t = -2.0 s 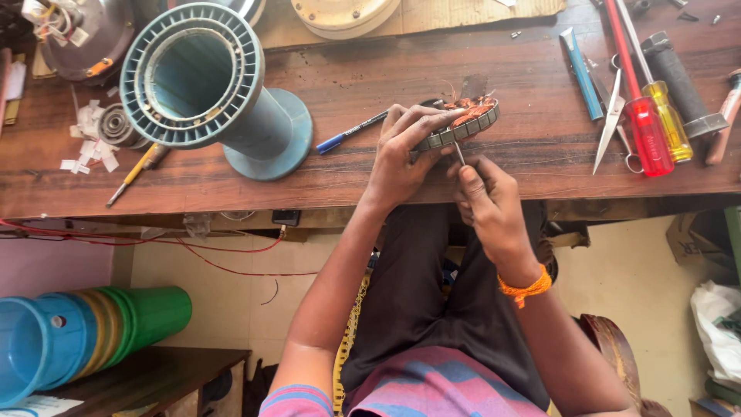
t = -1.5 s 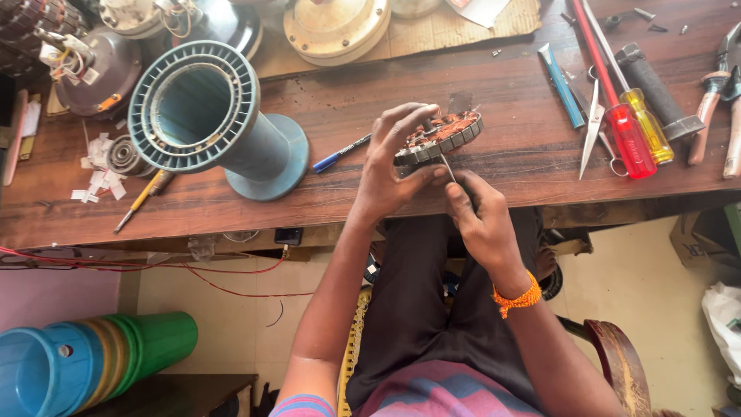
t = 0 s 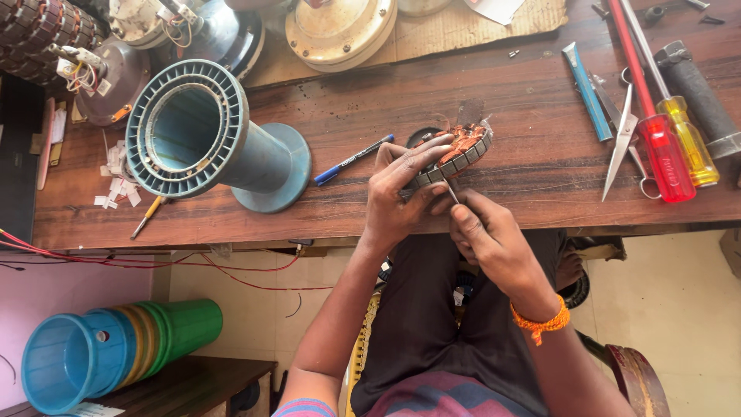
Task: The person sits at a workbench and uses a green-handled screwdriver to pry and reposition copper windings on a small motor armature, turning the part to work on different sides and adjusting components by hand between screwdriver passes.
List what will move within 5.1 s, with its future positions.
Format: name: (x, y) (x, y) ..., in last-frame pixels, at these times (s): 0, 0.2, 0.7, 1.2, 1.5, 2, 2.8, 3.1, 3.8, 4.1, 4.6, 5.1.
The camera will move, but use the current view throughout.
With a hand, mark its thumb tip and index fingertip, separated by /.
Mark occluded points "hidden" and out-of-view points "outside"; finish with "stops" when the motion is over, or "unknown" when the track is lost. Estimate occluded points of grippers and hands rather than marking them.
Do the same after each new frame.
green-handled screwdriver: (457, 205) (455, 203) (466, 191) (459, 195) (471, 193) (465, 197) (462, 195) (462, 195) (459, 192) (460, 193) (467, 197) (481, 201)
left hand: (453, 191)/(447, 145) (451, 191)/(446, 146) (450, 186)/(448, 144) (448, 183)/(448, 143) (454, 184)/(452, 143) (450, 183)/(451, 143) (451, 181)/(450, 144) (453, 184)/(451, 144) (453, 184)/(450, 141) (459, 181)/(453, 140) (458, 181)/(454, 140) (460, 182)/(452, 131)
right hand: (457, 209)/(443, 217) (455, 208)/(437, 212) (470, 195)/(455, 205) (461, 197)/(442, 208) (474, 193)/(453, 204) (467, 200)/(447, 210) (461, 200)/(444, 204) (462, 198)/(444, 203) (461, 195)/(447, 200) (466, 195)/(449, 202) (470, 197)/(454, 205) (482, 210)/(470, 210)

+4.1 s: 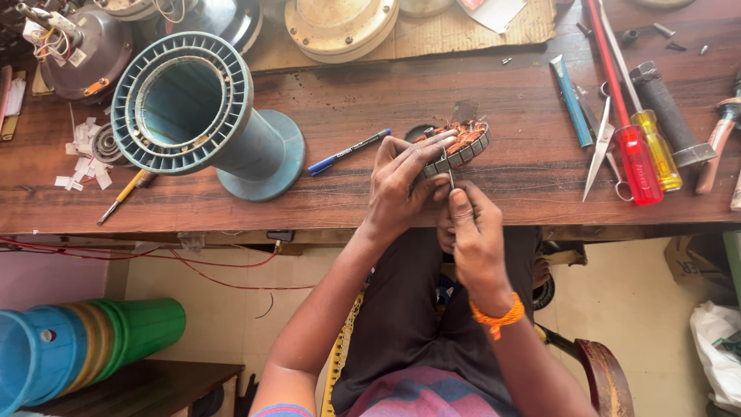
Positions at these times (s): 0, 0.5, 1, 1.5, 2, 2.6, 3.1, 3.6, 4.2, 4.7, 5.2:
motor armature with copper windings: (453, 147) (454, 146) (450, 147) (451, 151) (448, 149) (438, 148) (452, 145) (445, 146) (440, 146) (444, 148) (449, 148)
green-handled screwdriver: (453, 189) (459, 194) (471, 198) (537, 140) (545, 140) (503, 158) stops
left hand: (451, 178)/(449, 137) (449, 178)/(449, 138) (453, 179)/(449, 128) (468, 168)/(461, 137) (460, 175)/(452, 136) (418, 229)/(416, 190) (448, 185)/(462, 172) (460, 170)/(446, 170) (447, 140)/(411, 105) (427, 143)/(436, 137) (437, 141)/(444, 134)
right hand: (458, 192)/(440, 199) (461, 194)/(444, 202) (471, 207)/(459, 208) (533, 148)/(540, 125) (539, 145)/(548, 130) (458, 187)/(478, 174) (471, 205)/(466, 198) (479, 138)/(485, 134) (450, 96)/(456, 90) (448, 174)/(456, 172) (456, 196)/(462, 198)

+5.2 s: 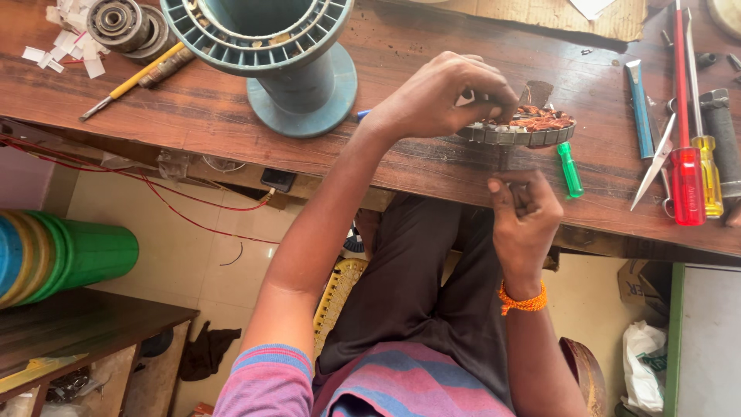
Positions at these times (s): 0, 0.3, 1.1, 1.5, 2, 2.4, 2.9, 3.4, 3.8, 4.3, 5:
left hand: (499, 118)/(510, 112) (511, 163)/(523, 119) (495, 154)/(514, 119) (505, 169)/(522, 103) (535, 160)/(551, 121) (519, 160)/(523, 116) (511, 155)/(522, 122) (513, 151)/(520, 121) (532, 115)/(530, 80) (497, 120)/(510, 108) (507, 152)/(519, 121)
right hand: (493, 181)/(499, 184) (530, 190)/(535, 189) (576, 181)/(575, 169) (561, 191)/(547, 180) (552, 191)/(543, 180) (568, 187)/(568, 178) (582, 179)/(581, 169) (572, 115)/(564, 107) (543, 68)/(551, 60) (502, 161)/(511, 159) (563, 173)/(570, 169)

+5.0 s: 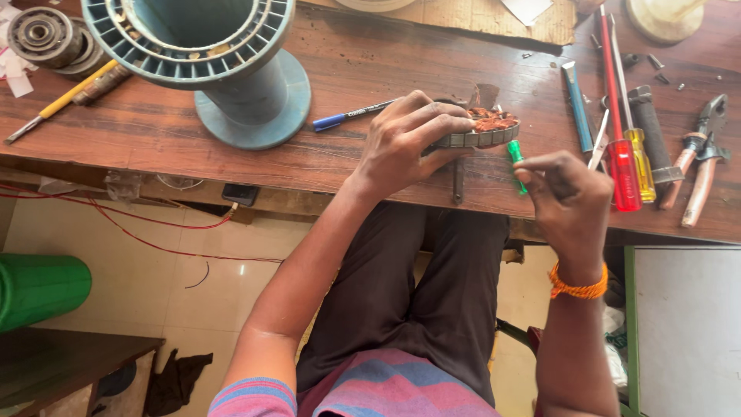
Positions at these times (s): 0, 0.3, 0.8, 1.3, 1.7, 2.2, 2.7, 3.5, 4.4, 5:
left hand: (463, 153)/(470, 122) (468, 151)/(471, 121) (475, 113)/(478, 100) (453, 124)/(461, 109) (467, 153)/(480, 116) (467, 151)/(476, 115) (467, 115)/(471, 103) (444, 123)/(456, 113) (445, 150)/(455, 113) (455, 172)/(466, 155)
right hand: (516, 170)/(521, 165) (502, 120)/(512, 119) (484, 100)/(497, 95) (452, 172)/(456, 171) (498, 174)/(501, 171) (489, 110)/(493, 108) (474, 111)/(490, 108) (445, 181)/(444, 178) (499, 162)/(488, 167) (500, 196)/(492, 196)

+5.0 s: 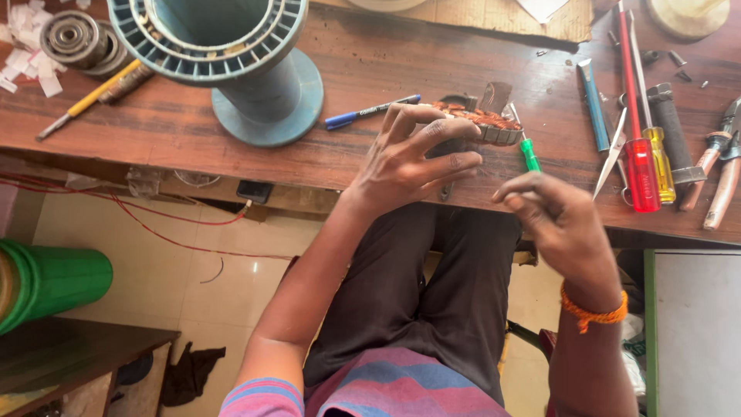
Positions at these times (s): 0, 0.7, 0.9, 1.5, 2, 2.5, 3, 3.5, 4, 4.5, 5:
motor armature with copper windings: (476, 125) (466, 123) (464, 123) (467, 124) (472, 124) (463, 124) (458, 125) (462, 121) (471, 118) (474, 125) (477, 124)
left hand: (466, 171)/(477, 154) (464, 152)/(460, 142) (455, 173)/(461, 151) (470, 96)/(478, 89) (448, 119)/(463, 104) (427, 135)/(448, 100) (424, 142)/(437, 111) (425, 151)/(446, 96) (439, 154)/(452, 124) (473, 147)/(483, 114) (473, 143)/(482, 113)
right hand: (512, 196)/(503, 195) (492, 89)/(490, 92) (474, 79)/(476, 76) (477, 84)/(492, 81) (433, 184)/(436, 185) (501, 162)/(530, 126) (487, 133)/(497, 101) (527, 138)/(531, 115) (444, 164)/(463, 156) (495, 177)/(487, 180) (501, 142)/(504, 137)

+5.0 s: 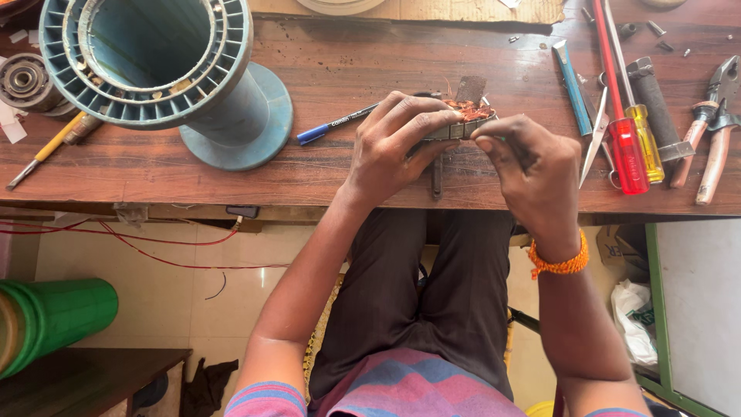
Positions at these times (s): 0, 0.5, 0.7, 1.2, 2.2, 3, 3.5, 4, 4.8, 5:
left hand: (452, 142)/(456, 112) (452, 145)/(453, 113) (457, 119)/(449, 91) (437, 117)/(443, 104) (451, 142)/(446, 107) (439, 109)/(445, 101) (450, 143)/(450, 105) (453, 142)/(450, 111) (435, 117)/(439, 102) (436, 117)/(444, 99)
right hand: (480, 138)/(482, 132) (470, 94)/(475, 90) (463, 87)/(480, 82) (449, 145)/(457, 141) (499, 138)/(506, 134) (463, 89)/(474, 84) (442, 174)/(441, 169) (494, 120)/(497, 116) (441, 140)/(453, 138) (436, 147)/(441, 145)

